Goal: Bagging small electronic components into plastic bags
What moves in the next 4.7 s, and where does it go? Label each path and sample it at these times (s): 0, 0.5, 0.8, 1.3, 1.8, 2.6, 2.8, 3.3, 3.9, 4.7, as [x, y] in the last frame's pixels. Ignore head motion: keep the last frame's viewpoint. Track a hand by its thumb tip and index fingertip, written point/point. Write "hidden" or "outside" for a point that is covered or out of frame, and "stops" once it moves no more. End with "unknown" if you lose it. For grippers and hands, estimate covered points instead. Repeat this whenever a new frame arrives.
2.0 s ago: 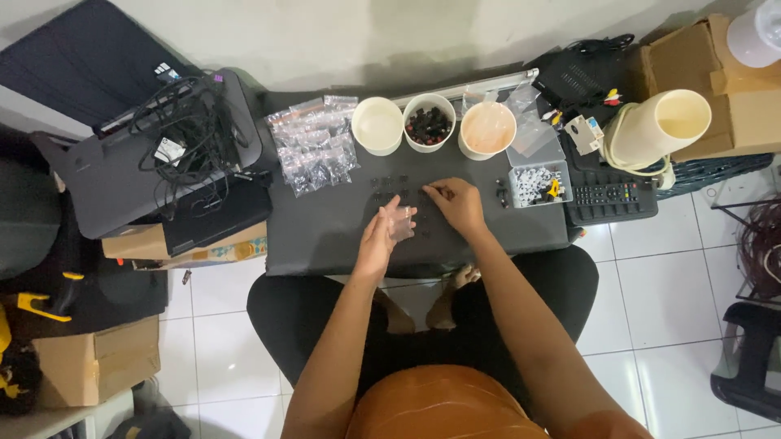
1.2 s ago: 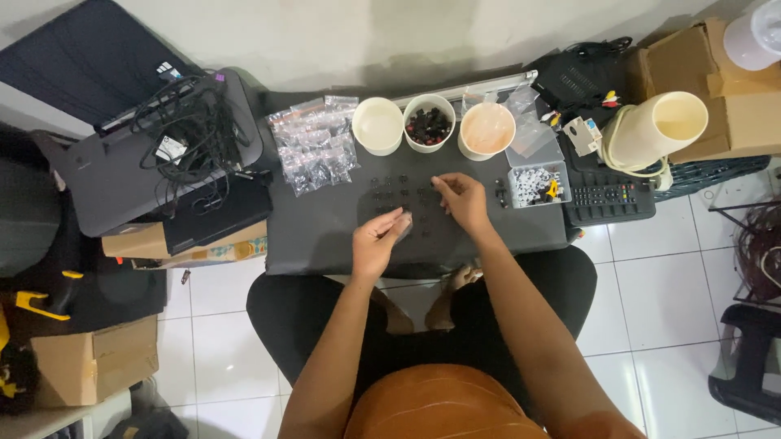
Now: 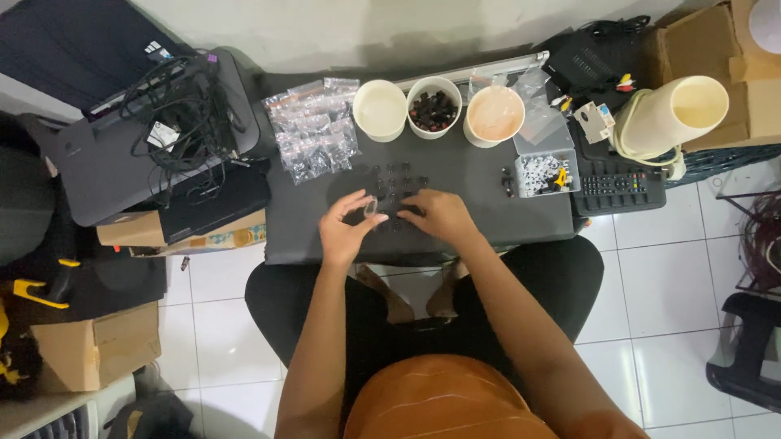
small clear zip bag: [370, 209] [378, 210] [386, 213] [394, 214] [403, 213] [399, 209] [396, 210] stops
left hand: [386, 217]/[364, 192] [395, 222]/[377, 197] [403, 225]/[383, 193] [404, 224]/[392, 194] [411, 225]/[401, 202] [403, 216]/[393, 205] [407, 218]/[394, 205] [407, 217]/[396, 196] [403, 209]/[390, 189] [402, 215]/[389, 194]
right hand: [403, 212]/[405, 203] [402, 196]/[400, 193] [395, 206]/[393, 200] [400, 207]/[402, 205] [411, 207]/[412, 205] [414, 210]/[406, 201] [407, 208]/[403, 202] [397, 199]/[395, 194] [426, 170]/[426, 171] [429, 179]/[430, 173]

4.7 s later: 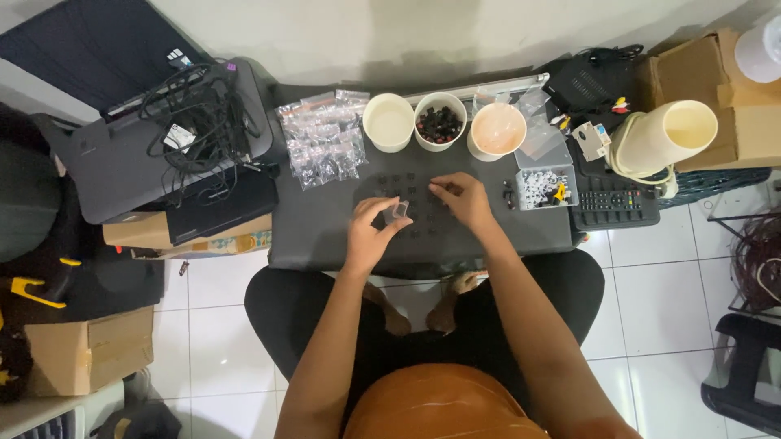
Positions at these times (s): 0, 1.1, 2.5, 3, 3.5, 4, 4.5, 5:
small black electronic component: [431, 204] [434, 195] [404, 201] hidden hidden hidden hidden hidden
small black electronic component: [432, 217] [432, 217] hidden [430, 216] [424, 199] [410, 192] hidden hidden
small black electronic component: [433, 232] [433, 232] [433, 232] [433, 232] [433, 232] [433, 232] [429, 232] [412, 200]
right hand: [434, 186]/[435, 181] [438, 196]/[440, 190] [408, 207]/[406, 198] [431, 216]/[430, 208] [426, 202]/[424, 196] [416, 196]/[414, 188] [431, 234]/[430, 227] [415, 203]/[416, 196]

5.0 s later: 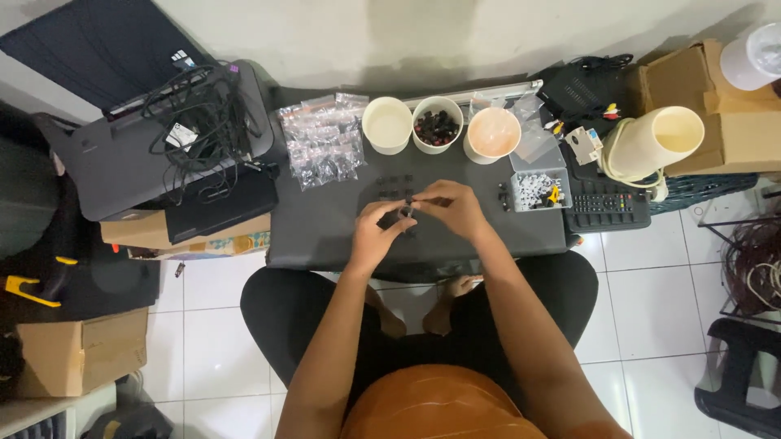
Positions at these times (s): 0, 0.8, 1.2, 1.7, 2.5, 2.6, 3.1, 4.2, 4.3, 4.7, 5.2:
small clear zip bag: [405, 212] [403, 219] [408, 217] [414, 214] [410, 209] [410, 209] [407, 213] [408, 194] [406, 193] [404, 193] [410, 189]
left hand: [414, 220]/[403, 203] [421, 226]/[399, 221] [421, 225]/[393, 223] [408, 211]/[403, 212] [405, 206]/[402, 207] [404, 206]/[401, 207] [402, 206]/[399, 206] [402, 193]/[395, 185] [403, 199]/[398, 196] [401, 200]/[397, 198] [403, 207]/[397, 198]
right hand: [413, 205]/[414, 198] [422, 211]/[417, 209] [417, 220]/[412, 214] [424, 207]/[421, 211] [412, 211]/[413, 205] [412, 211]/[414, 206] [411, 207]/[411, 206] [410, 205]/[411, 200] [412, 204]/[412, 199] [408, 192]/[407, 186] [415, 179]/[417, 177]

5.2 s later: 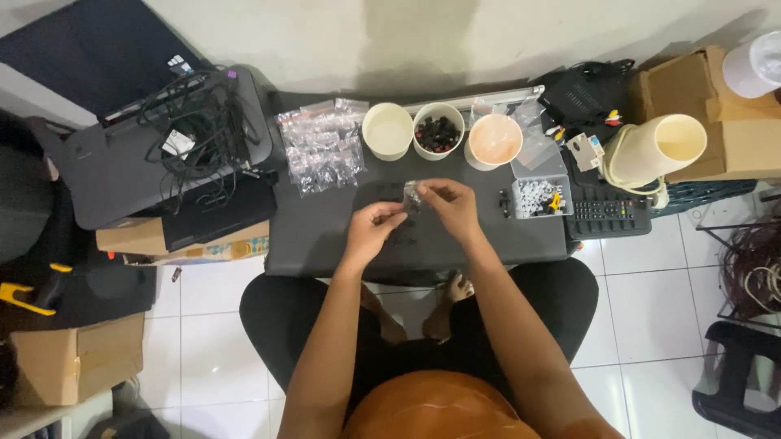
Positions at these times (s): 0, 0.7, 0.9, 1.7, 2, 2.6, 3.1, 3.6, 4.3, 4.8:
small clear zip bag: [412, 196] [361, 189] [323, 189] [305, 182] [303, 181] [299, 186] stops
small clear zip bag: hidden hidden hidden hidden hidden hidden hidden hidden [525, 167] [504, 188]
left hand: [405, 215]/[400, 206] [345, 209]/[346, 206] [305, 207]/[308, 208] [302, 197]/[293, 196] [307, 197]/[295, 196] [410, 191]/[405, 190] [455, 209]/[453, 206] [506, 182]/[504, 182] [524, 175]/[525, 172] [512, 190]/[499, 175]
right hand: [418, 187]/[420, 185] [367, 183]/[369, 179] [327, 180]/[327, 175] [298, 169]/[300, 165] [308, 169]/[311, 163] [438, 175]/[440, 174] [466, 186]/[468, 185] [533, 167]/[536, 158] [531, 164]/[529, 164] [517, 180]/[512, 188]

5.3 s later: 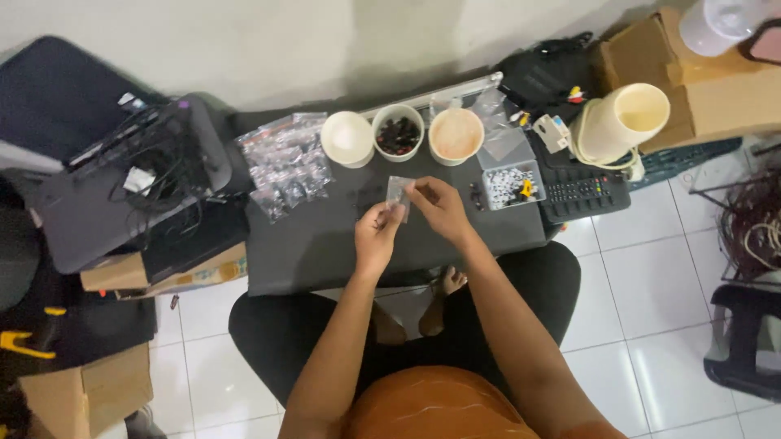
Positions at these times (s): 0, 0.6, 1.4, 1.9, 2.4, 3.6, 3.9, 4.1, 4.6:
small clear zip bag: [399, 196] [375, 208] [372, 224] [372, 216] [375, 216] [365, 217] stops
small black electronic component: [380, 188] [380, 188] [380, 188] [380, 188] [380, 188] [380, 188] [380, 189] [391, 185] [377, 204]
left hand: [402, 205]/[398, 203] [359, 204]/[357, 196] [377, 209]/[370, 206] [379, 209]/[370, 208] [382, 211]/[379, 206] [377, 221]/[362, 208] [373, 220]/[359, 206] [373, 220]/[360, 208] [381, 221]/[366, 207]
right hand: [410, 189]/[408, 191] [385, 195]/[381, 199] [380, 206]/[375, 203] [384, 204]/[381, 201] [378, 207]/[377, 199] [385, 191]/[385, 185] [379, 193]/[375, 187] [388, 190]/[389, 182] [375, 212]/[373, 202]

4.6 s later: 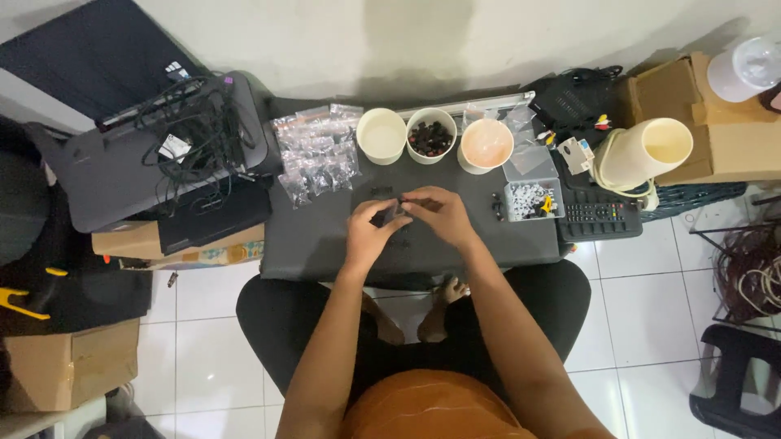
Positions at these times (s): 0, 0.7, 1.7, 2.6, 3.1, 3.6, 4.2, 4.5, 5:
small black electronic component: hidden hidden hidden hidden hidden [405, 228] [392, 203] hidden hidden
small black electronic component: hidden hidden hidden hidden hidden [407, 246] [407, 246] [405, 243] [407, 199]
right hand: [404, 205]/[403, 196] [408, 202]/[408, 195] [400, 208]/[396, 201] [406, 195]/[406, 190] [408, 197]/[406, 193] [406, 230]/[403, 223] [396, 204]/[395, 199] [406, 243]/[405, 235] [409, 201]/[408, 194]

